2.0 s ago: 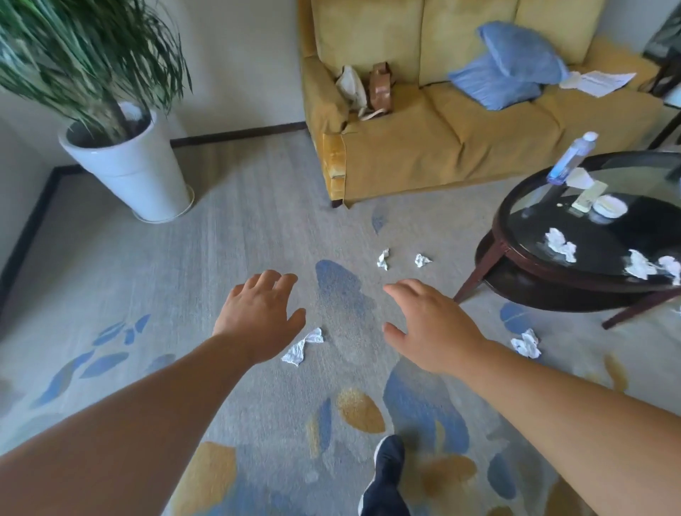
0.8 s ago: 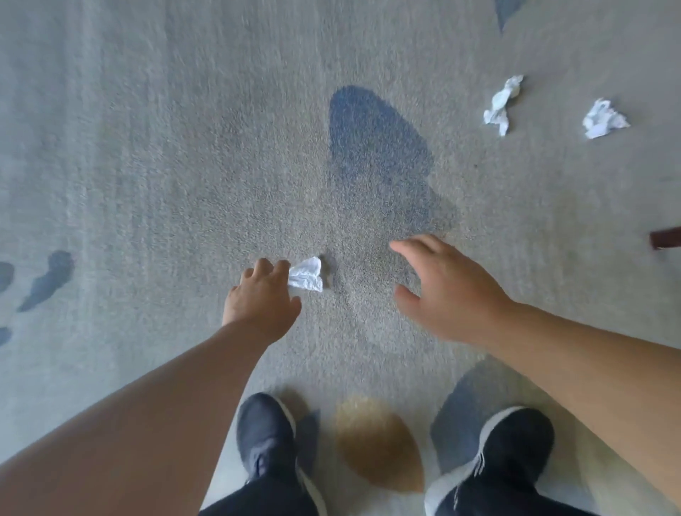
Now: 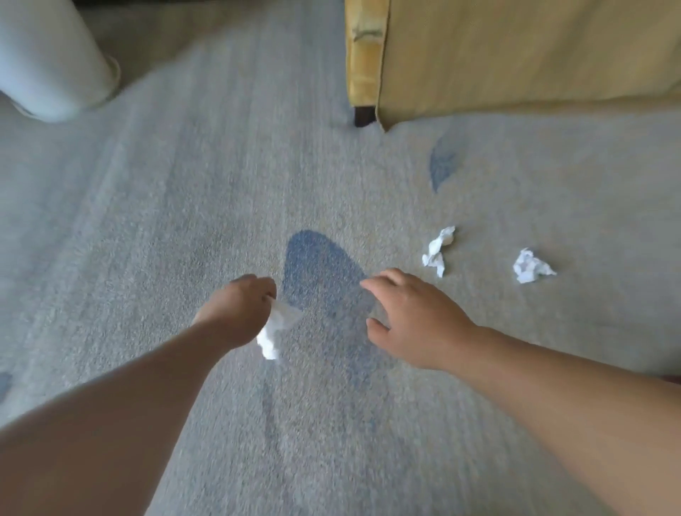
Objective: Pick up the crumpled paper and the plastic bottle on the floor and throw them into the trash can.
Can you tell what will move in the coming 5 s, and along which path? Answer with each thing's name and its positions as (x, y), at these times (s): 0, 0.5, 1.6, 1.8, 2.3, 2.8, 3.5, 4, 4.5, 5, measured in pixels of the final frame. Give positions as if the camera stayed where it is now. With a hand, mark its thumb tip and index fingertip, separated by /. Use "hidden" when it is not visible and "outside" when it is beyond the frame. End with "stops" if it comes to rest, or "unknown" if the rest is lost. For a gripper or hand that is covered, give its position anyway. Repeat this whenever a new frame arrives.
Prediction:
long crumpled white tissue: (273, 327) (350, 233) (477, 281) (506, 298) (492, 292) (537, 320) outside hidden hidden hidden
small crumpled white tissue: (531, 266) (531, 266) (531, 266) (547, 269) hidden hidden hidden hidden hidden hidden
left hand: (256, 293)/(269, 305) (386, 187)/(385, 184) (493, 255)/(516, 249) (519, 266)/(567, 260) (516, 262)/(520, 265) (591, 311)/(587, 307) unknown
right hand: (363, 315)/(361, 278) (475, 251)/(469, 224) (550, 291)/(557, 274) (567, 303)/(576, 287) (589, 312)/(601, 294) outside unknown

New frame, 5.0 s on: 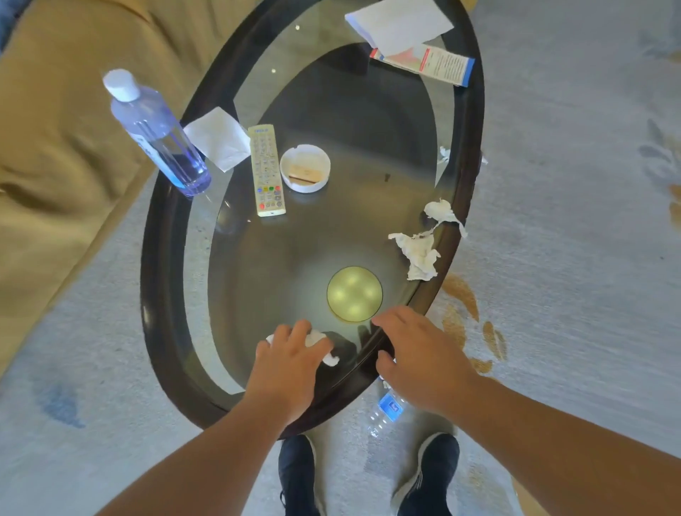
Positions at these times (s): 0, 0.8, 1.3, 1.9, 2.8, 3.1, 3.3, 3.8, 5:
flat crumpled white tissue: (317, 346) (334, 305) (337, 291) (340, 290) hidden hidden hidden hidden hidden
torn crumpled white tissues: (422, 248) (419, 242) (423, 216) (430, 240) (527, 372) (595, 411) (565, 406) (463, 383) hidden
left hand: (306, 368)/(331, 338) (334, 305)/(326, 307) (333, 297)/(329, 293) (339, 293)/(331, 292) (449, 359)/(452, 362) (494, 398)/(502, 410) (477, 400)/(474, 406) (399, 371)/(397, 380) (417, 351)/(419, 333)
right hand: (377, 343)/(371, 322) (413, 276)/(402, 242) (436, 222)/(424, 209) (438, 241)/(435, 238) (524, 367)/(525, 373) (587, 407)/(601, 421) (563, 402)/(560, 407) (462, 388)/(460, 374) (409, 322)/(397, 340)

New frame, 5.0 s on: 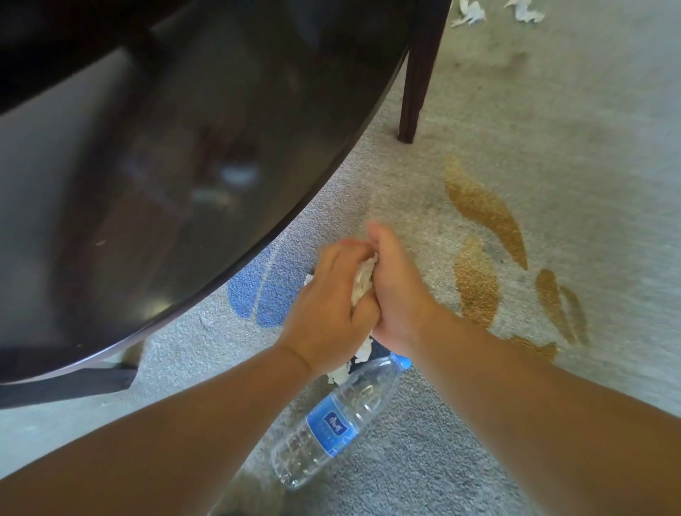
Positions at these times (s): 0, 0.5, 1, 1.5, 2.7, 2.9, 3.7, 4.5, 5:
large crumpled white tissue wad: (346, 364) (346, 364) (333, 331) (325, 346) (360, 330) (399, 309) hidden hidden hidden
clear water bottle with blue cap: (338, 419) (338, 419) (338, 419) (338, 419) (462, 369) (611, 366) hidden hidden hidden
left hand: (375, 290)/(383, 247) (316, 314)/(311, 312) (332, 365)/(355, 333) (319, 343)/(322, 334) (360, 322)/(362, 321) (388, 304)/(414, 292) unknown
right hand: (361, 223)/(329, 263) (381, 297)/(391, 264) (405, 327)/(414, 293) (390, 358)/(424, 329) (420, 325)/(467, 281) (520, 314)/(591, 241) unknown

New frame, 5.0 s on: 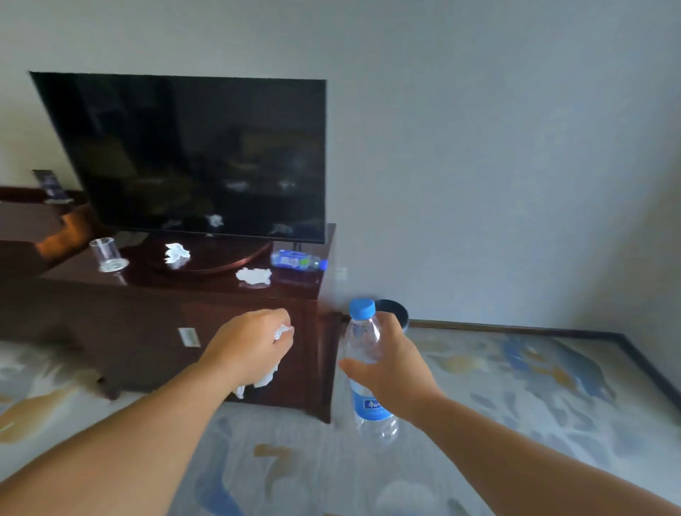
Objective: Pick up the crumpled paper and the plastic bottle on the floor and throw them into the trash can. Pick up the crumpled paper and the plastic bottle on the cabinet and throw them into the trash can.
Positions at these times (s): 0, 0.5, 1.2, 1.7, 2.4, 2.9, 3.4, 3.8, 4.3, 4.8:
large crumpled white tissue wad: (269, 364) (371, 299) (387, 255) (390, 283) (379, 322) stops
clear water bottle with blue cap: (369, 375) (442, 308) (434, 251) (420, 275) (399, 315) (389, 323) stops
left hand: (287, 323)/(282, 334) (396, 268)/(389, 275) (400, 226)/(399, 231) (397, 257)/(395, 258) (382, 298)/(379, 299) (386, 303)/(382, 302) (401, 256)/(395, 254) (405, 215)/(393, 208) (399, 209)/(385, 205) (358, 218)/(339, 213)
right hand: (342, 360)/(363, 320) (429, 284)/(445, 260) (427, 230)/(438, 221) (417, 257)/(422, 251) (397, 299)/(399, 291) (399, 303)/(403, 296) (411, 251)/(411, 247) (416, 217)/(415, 209) (410, 209)/(404, 198) (382, 210)/(372, 199)

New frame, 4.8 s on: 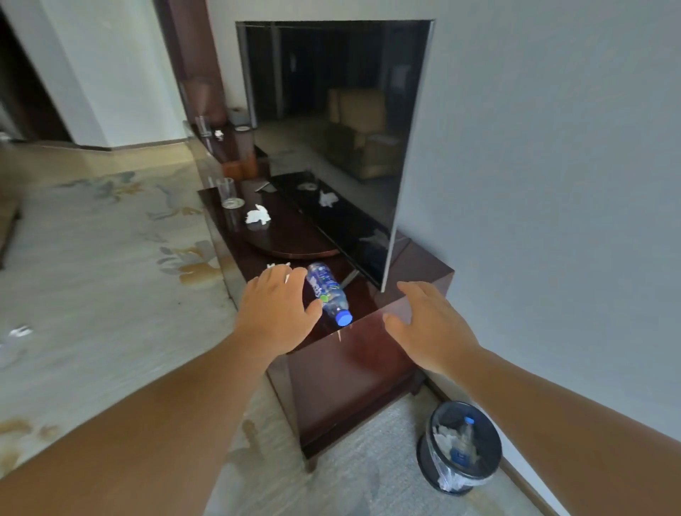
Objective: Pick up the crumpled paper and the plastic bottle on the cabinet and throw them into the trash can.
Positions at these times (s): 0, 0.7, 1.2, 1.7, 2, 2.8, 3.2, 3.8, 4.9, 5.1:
plastic drink bottle with dark blue label: (329, 293) (329, 293) (329, 293) (326, 293) (328, 298) (322, 292) (287, 243) (257, 215) (280, 215) (275, 207)
wide crumpled white tissue: (278, 266) (278, 266) (278, 266) (278, 266) (285, 273) (262, 267) (228, 227) (192, 199) hidden hidden
crumpled white tissue ball: (257, 215) (257, 215) (257, 215) (257, 215) (257, 215) (257, 215) (257, 215) (257, 215) (262, 230) (256, 217)
left hand: (318, 296)/(303, 269) (256, 273)/(245, 257) (267, 280)/(261, 267) (281, 278)/(275, 266) (285, 281)/(283, 265) (257, 263)/(259, 265) (232, 221)/(223, 228) (188, 195)/(193, 195) (260, 222)/(263, 220) (252, 210)/(255, 210)
right hand: (384, 308)/(398, 276) (302, 288)/(318, 266) (302, 284)/(315, 267) (310, 281)/(321, 265) (311, 285)/(325, 267) (299, 279)/(317, 264) (261, 233)/(282, 215) (224, 205)/(245, 191) (256, 202)/(273, 192) (252, 195)/(268, 184)

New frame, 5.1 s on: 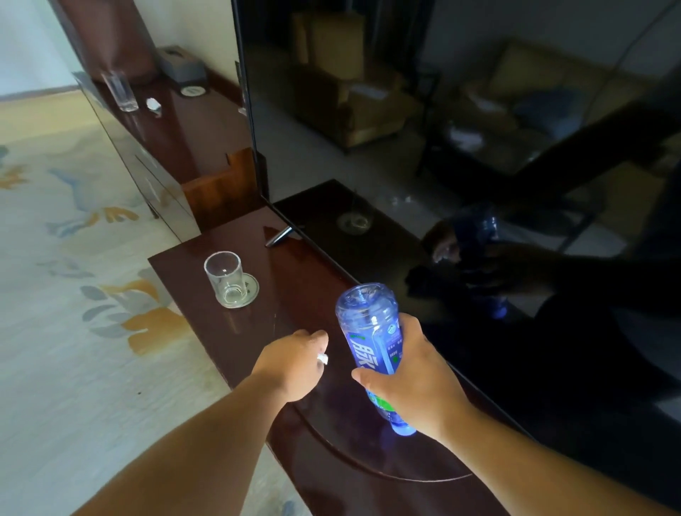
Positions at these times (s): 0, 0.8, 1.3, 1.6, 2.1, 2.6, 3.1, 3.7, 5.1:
plastic drink bottle with dark blue label: (377, 351) (156, 355) hidden hidden hidden outside outside outside outside
crumpled white tissue ball: (322, 359) (73, 333) outside outside hidden hidden outside outside outside
left hand: (317, 353)/(319, 348) (64, 333)/(62, 337) outside unknown
right hand: (353, 375)/(381, 329) (115, 400)/(172, 311) unknown

